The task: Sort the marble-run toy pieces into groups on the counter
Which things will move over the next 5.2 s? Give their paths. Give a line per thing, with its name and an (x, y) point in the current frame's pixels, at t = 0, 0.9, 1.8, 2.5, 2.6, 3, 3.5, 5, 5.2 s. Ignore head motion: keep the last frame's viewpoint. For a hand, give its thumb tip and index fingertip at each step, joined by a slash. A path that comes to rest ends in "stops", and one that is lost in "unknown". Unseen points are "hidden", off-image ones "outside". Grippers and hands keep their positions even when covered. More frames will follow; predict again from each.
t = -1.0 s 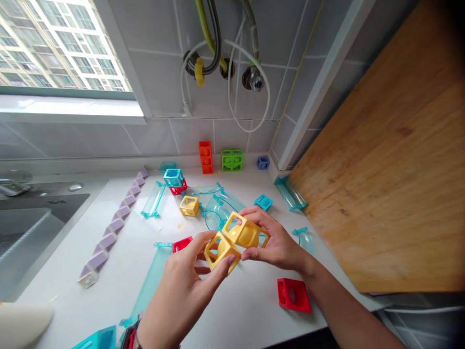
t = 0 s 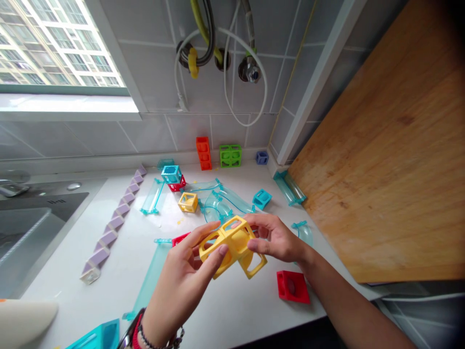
yellow cube block: (215, 253) (216, 255) (233, 199) (241, 187) stops
yellow double cube block: (243, 246) (246, 251) (255, 209) (262, 200) (262, 200) (264, 198) (263, 198) (259, 200) (259, 199)
yellow cube block: (188, 202) (188, 202) (188, 202) (188, 202) (188, 202) (188, 202) (188, 201) (180, 197) (178, 195)
turquoise cube block: (99, 337) (99, 337) (99, 337) (109, 294) (116, 276) (137, 233) hidden hidden hidden
left hand: (227, 246)/(224, 228) (225, 246)/(226, 229) outside (110, 305)/(118, 276) (117, 285)/(123, 262) (138, 240)/(146, 225) (190, 205)/(187, 189) (192, 207)/(177, 196) (194, 205)/(179, 195)
right hand: (248, 247)/(236, 235) (251, 254)/(236, 240) (265, 202)/(256, 196) (271, 194)/(268, 192) (272, 194)/(268, 192) (275, 191)/(270, 190) (273, 191)/(269, 192) (268, 191)/(261, 193) (268, 191)/(260, 193)

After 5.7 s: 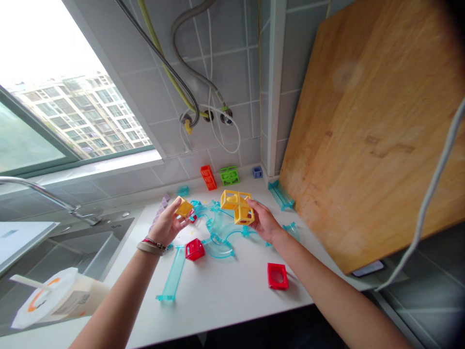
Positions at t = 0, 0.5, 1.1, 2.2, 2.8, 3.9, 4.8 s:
yellow cube block: (228, 200) (227, 200) (229, 196) (216, 211) (216, 210) (211, 217) (215, 246)
yellow double cube block: (243, 208) (243, 209) (243, 207) (232, 218) (233, 218) (230, 223) (231, 239)
yellow cube block: (184, 207) (178, 202) (214, 219) (216, 229) (217, 228) (215, 236) (211, 259)
left hand: (183, 200)/(185, 203) (179, 198)/(181, 197) (219, 225)/(213, 205) (223, 221)/(218, 208) (222, 220)/(220, 208) (225, 226)/(220, 213) (227, 258)/(205, 225)
right hand: (248, 200)/(246, 203) (247, 201)/(244, 203) (249, 200)/(248, 200) (236, 219)/(237, 204) (237, 220)/(232, 205) (233, 224)/(227, 209) (229, 257)/(209, 232)

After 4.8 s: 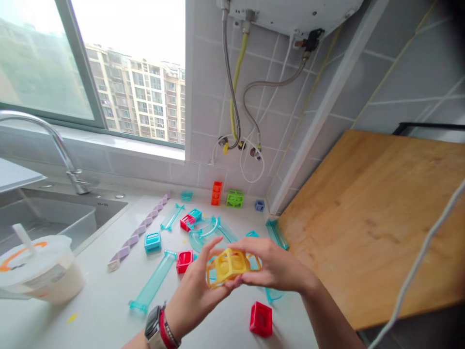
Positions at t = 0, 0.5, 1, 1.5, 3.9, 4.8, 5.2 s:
yellow cube block: (224, 264) (248, 203) (252, 196) (247, 196) stops
yellow double cube block: (242, 263) (255, 211) (258, 202) stops
yellow cube block: (217, 275) (246, 211) (250, 203) stops
left hand: (233, 280)/(222, 240) (253, 338)/(256, 332) unknown
right hand: (240, 279)/(228, 248) (252, 208)/(253, 202) (250, 198)/(252, 194) (247, 199)/(246, 193) (261, 204)/(257, 194) (259, 207)/(261, 204) (249, 197)/(249, 194)

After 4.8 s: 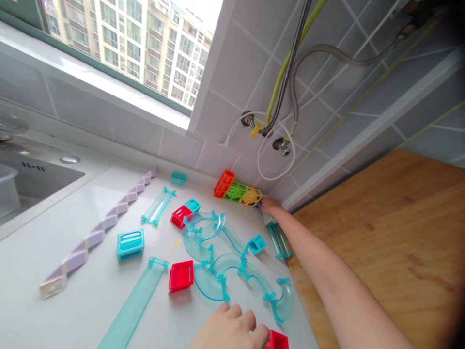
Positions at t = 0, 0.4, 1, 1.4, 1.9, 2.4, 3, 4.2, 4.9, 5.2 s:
turquoise cube block: (192, 207) (192, 207) (192, 207) (192, 207) (192, 207) (192, 207) (192, 207) hidden (210, 205) (219, 340)
red cube block: (182, 217) (182, 217) (182, 217) (182, 217) (182, 217) (182, 217) (182, 215) hidden (187, 203) (175, 346)
red cube block: (277, 341) (277, 341) (277, 341) (277, 341) outside (250, 330) (245, 329) (247, 331) (250, 328) outside
left hand: (256, 343)/(254, 341) (255, 344)/(254, 342) (258, 346)/(253, 340) outside/(257, 340) outside outside (191, 228)/(192, 214) (189, 216)/(188, 206) (202, 211)/(200, 200) outside/(192, 338)
right hand: (259, 205)/(260, 202) (254, 193)/(253, 189) (253, 196)/(253, 191) (271, 224)/(267, 218) outside/(287, 337) (251, 347)/(253, 315) (244, 339)/(246, 314) (244, 341)/(245, 315) (247, 334)/(247, 310) outside/(261, 343)

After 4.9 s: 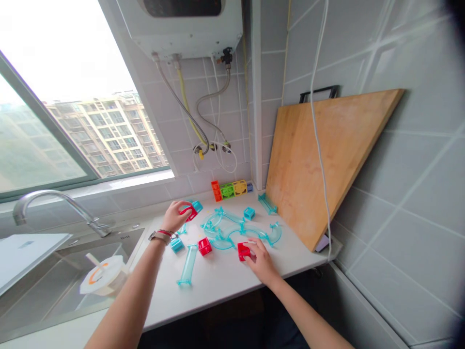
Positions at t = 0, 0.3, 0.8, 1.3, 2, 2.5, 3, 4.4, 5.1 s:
turquoise cube block: (197, 207) (210, 248) (229, 272) (231, 273) (233, 273) (244, 273) (252, 280) (245, 296) (268, 256)
red cube block: (189, 212) (200, 261) (216, 274) (217, 278) (220, 280) (231, 281) (235, 290) (227, 308) (206, 291)
red cube block: (205, 246) (205, 246) (205, 246) (205, 246) (200, 260) (193, 288) (195, 304) (201, 318) (186, 309)
left hand: (191, 211)/(191, 207) (196, 256)/(199, 251) (201, 264)/(207, 257) (200, 255)/(208, 242) (200, 269)/(196, 255) (195, 296)/(192, 276) (188, 311)/(196, 297) (221, 333)/(210, 298) (188, 296)/(196, 284)
right hand: (248, 257)/(243, 246) (246, 261)/(244, 251) (224, 274)/(223, 264) (226, 276)/(226, 266) (230, 276)/(227, 263) (243, 276)/(241, 258) (251, 293)/(249, 269) (246, 319)/(242, 288) (266, 260)/(269, 254)

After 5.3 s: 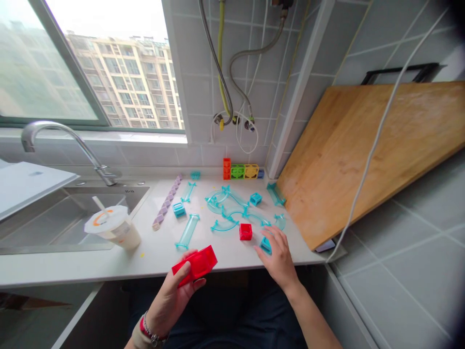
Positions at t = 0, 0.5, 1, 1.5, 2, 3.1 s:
red cube block: (205, 260) (206, 262) (213, 265) (215, 267) (216, 278) (215, 244)
red cube block: (185, 270) (187, 272) (194, 274) (193, 275) (195, 287) (196, 243)
red cube block: (246, 232) (244, 230) (233, 256) (234, 260) (236, 270) (232, 246)
left hand: (190, 260)/(195, 249) (196, 261)/(197, 252) (205, 264)/(204, 255) (209, 281)/(201, 261) (209, 299)/(205, 273) (211, 250)/(203, 238)
right hand: (258, 245)/(259, 231) (244, 235)/(242, 221) (235, 257)/(236, 240) (231, 271)/(232, 246) (232, 291)/(229, 257) (227, 253)/(227, 235)

